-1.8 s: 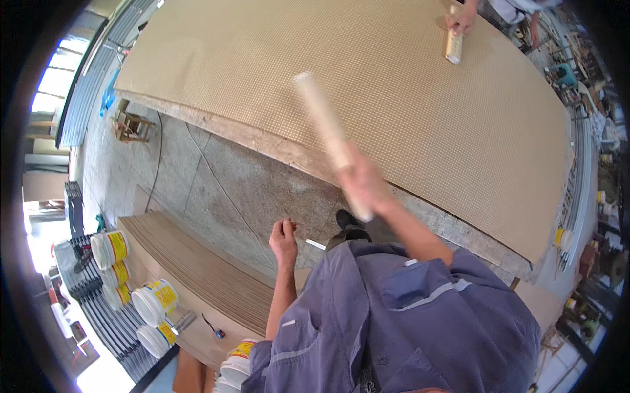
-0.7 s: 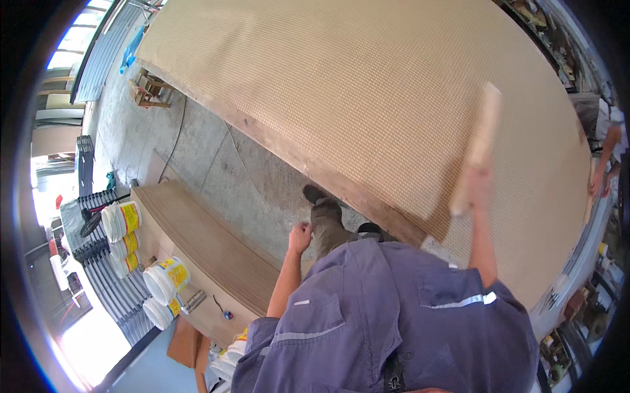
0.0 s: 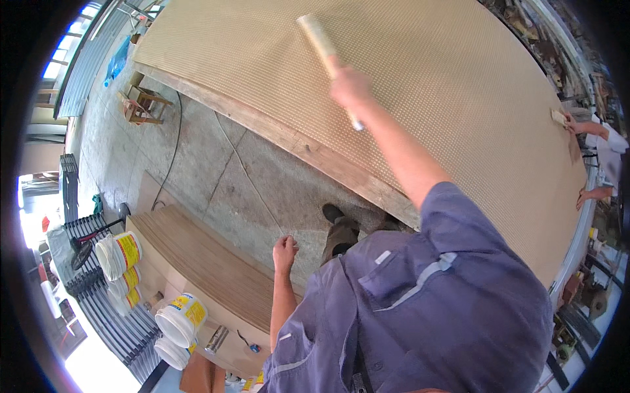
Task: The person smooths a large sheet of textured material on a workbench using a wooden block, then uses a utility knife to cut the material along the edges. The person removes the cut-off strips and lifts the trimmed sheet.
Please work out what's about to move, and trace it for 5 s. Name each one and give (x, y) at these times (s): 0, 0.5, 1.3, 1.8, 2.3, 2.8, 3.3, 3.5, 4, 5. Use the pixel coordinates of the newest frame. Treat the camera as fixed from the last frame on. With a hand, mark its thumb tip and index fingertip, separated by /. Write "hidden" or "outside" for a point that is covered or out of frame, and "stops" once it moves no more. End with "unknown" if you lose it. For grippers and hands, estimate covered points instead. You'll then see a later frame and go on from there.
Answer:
wooden smoothing block: (333, 69) (498, 179) (359, 121) (511, 219) (237, 29) (346, 30) (220, 50) (238, 52) (240, 55) (415, 116)
left hand: (290, 238)/(293, 238) (285, 265)/(286, 267) (271, 205)/(273, 206) (265, 244)/(266, 248) (234, 192)/(239, 196) (207, 195)/(209, 199) (184, 154)/(188, 157) (175, 145)/(180, 148) (189, 218)/(190, 219) (173, 193)/(175, 195)
right hand: (334, 84)/(337, 60) (492, 183)/(505, 179) (352, 144)/(367, 119) (507, 211)/(519, 216) (244, 32)/(243, 25) (336, 42)/(358, 31) (219, 67)/(224, 46) (236, 68)/(248, 50) (238, 71)/(250, 47) (403, 111)/(428, 117)

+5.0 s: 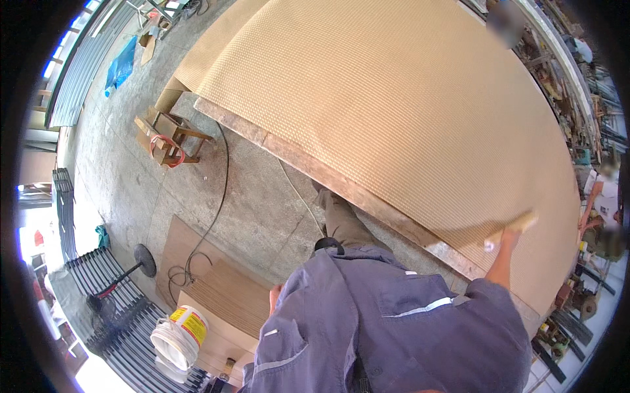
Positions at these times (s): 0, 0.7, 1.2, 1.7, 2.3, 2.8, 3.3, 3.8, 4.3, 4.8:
wooden smoothing block: (512, 231) (240, 103) (462, 143) (243, 87) (412, 164) (227, 68) (443, 119) outside (257, 27) (337, 2)
left hand: (284, 285)/(282, 284) (251, 207)/(253, 210) (233, 199)/(236, 202) (211, 169)/(214, 172) (193, 204)/(195, 207) (202, 179)/(206, 183) (206, 177)/(208, 182) (211, 159)/(215, 166) (213, 170)/(216, 176) (210, 167)/(213, 173)
right hand: (507, 228)/(518, 230) (253, 111)/(248, 93) (450, 150)/(469, 139) (248, 105)/(257, 84) (399, 169)/(426, 165) (227, 82)/(237, 60) (425, 109)/(449, 117) outside (264, 39)/(257, 21) (321, 5)/(327, 4)

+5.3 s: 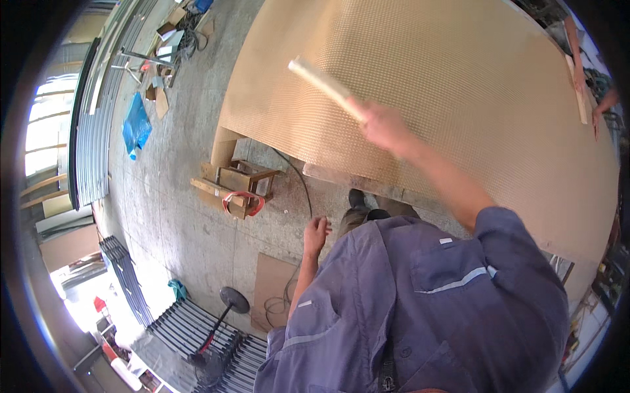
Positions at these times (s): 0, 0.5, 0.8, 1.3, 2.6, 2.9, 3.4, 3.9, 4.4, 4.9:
wooden smoothing block: (346, 101) (332, 143) (349, 152) (363, 138) (578, 230) (584, 235) (595, 243) (600, 246) stops
left hand: (324, 219)/(327, 220) (339, 154)/(330, 156) (358, 137)/(331, 131) (382, 127)/(359, 121) (580, 233)/(581, 221) (586, 237)/(588, 226) (596, 246)/(598, 236) (600, 248)/(602, 241) (601, 252)/(603, 244) (604, 248)/(607, 242)
right hand: (364, 120)/(354, 96) (340, 175)/(345, 151) (360, 188)/(364, 172) (486, 308)/(484, 307) (504, 314)/(503, 313) (530, 313)/(528, 311) (547, 302)/(545, 300) (572, 282)/(571, 280) (595, 265)/(596, 263) (593, 266)/(594, 262)

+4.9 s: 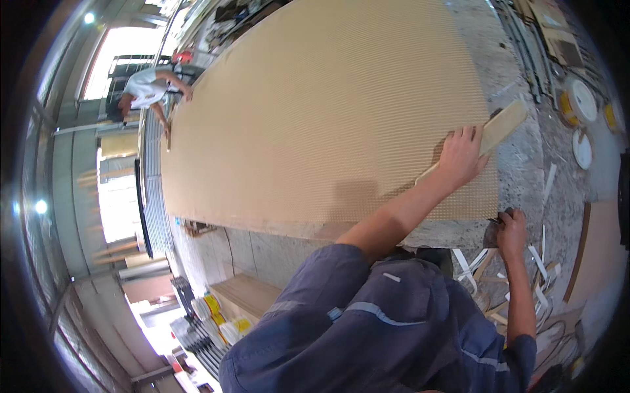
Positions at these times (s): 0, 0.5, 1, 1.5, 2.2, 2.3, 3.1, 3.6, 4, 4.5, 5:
wooden smoothing block: (472, 145) (302, 141) (308, 185) (353, 205) (229, 203) (224, 205) (269, 172) (203, 203) (191, 218) (224, 214) (233, 253)
utility knife: (504, 218) (504, 223) (527, 244) (445, 241) (345, 213) (344, 206) (286, 179) (243, 197) (242, 199) (217, 179) (202, 208)
left hand: (484, 155)/(475, 126) (308, 134)/(294, 134) (320, 191)/(302, 186) (363, 208)/(346, 189) (230, 199)/(226, 203) (222, 197)/(219, 201) (271, 171)/(265, 161) (205, 202)/(202, 201) (192, 212)/(192, 215) (224, 215)/(224, 211) (233, 254)/(233, 251)
right hand: (505, 225)/(502, 215) (514, 229)/(513, 223) (527, 247)/(526, 246) (448, 247)/(447, 243) (353, 218)/(350, 217) (352, 212)/(348, 210) (293, 185)/(293, 178) (249, 201)/(249, 196) (247, 203)/(248, 198) (220, 182)/(220, 180) (204, 210)/(203, 210)

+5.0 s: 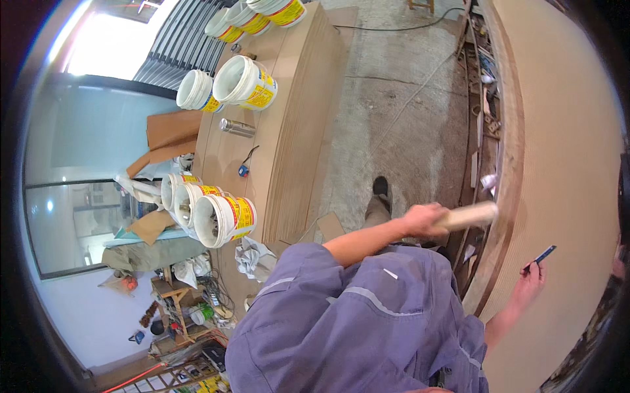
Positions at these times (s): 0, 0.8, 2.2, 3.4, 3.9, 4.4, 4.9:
wooden smoothing block: (443, 222) (238, 78) hidden hidden hidden hidden hidden
utility knife: (538, 259) (479, 149) outside outside outside outside outside
large tan textured sheet: (556, 177) (556, 177) (556, 177) (528, 33) (542, 43) (551, 16) (552, 21)
left hand: (443, 234)/(445, 214) (238, 75)/(229, 80) outside outside/(484, 4) (501, 4)/(499, 7) unknown
right hand: (534, 263)/(535, 258) (480, 138)/(478, 137) outside outside outside outside outside

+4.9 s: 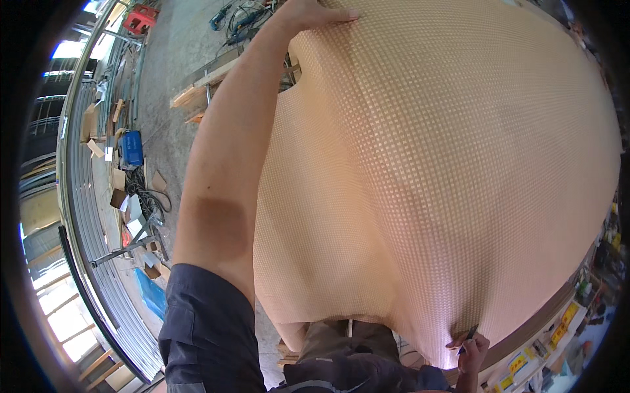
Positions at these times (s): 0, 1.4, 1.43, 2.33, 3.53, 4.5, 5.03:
utility knife: (467, 339) (400, 19) (398, 18) outside outside (370, 6) (369, 6)
large tan textured sheet: (443, 162) (418, 155) (418, 155) (414, 149) (408, 147) (415, 157) (419, 157)
left hand: (348, 13)/(329, 9) (347, 11)/(335, 10) (347, 11)/(335, 10) outside outside (341, 2)/(332, 2) (345, 12)/(335, 10)
right hand: (469, 339)/(461, 343) (398, 13)/(397, 28) (396, 13)/(396, 28) outside/(369, 1) outside (365, 5)/(372, 15) (377, 11)/(378, 15)

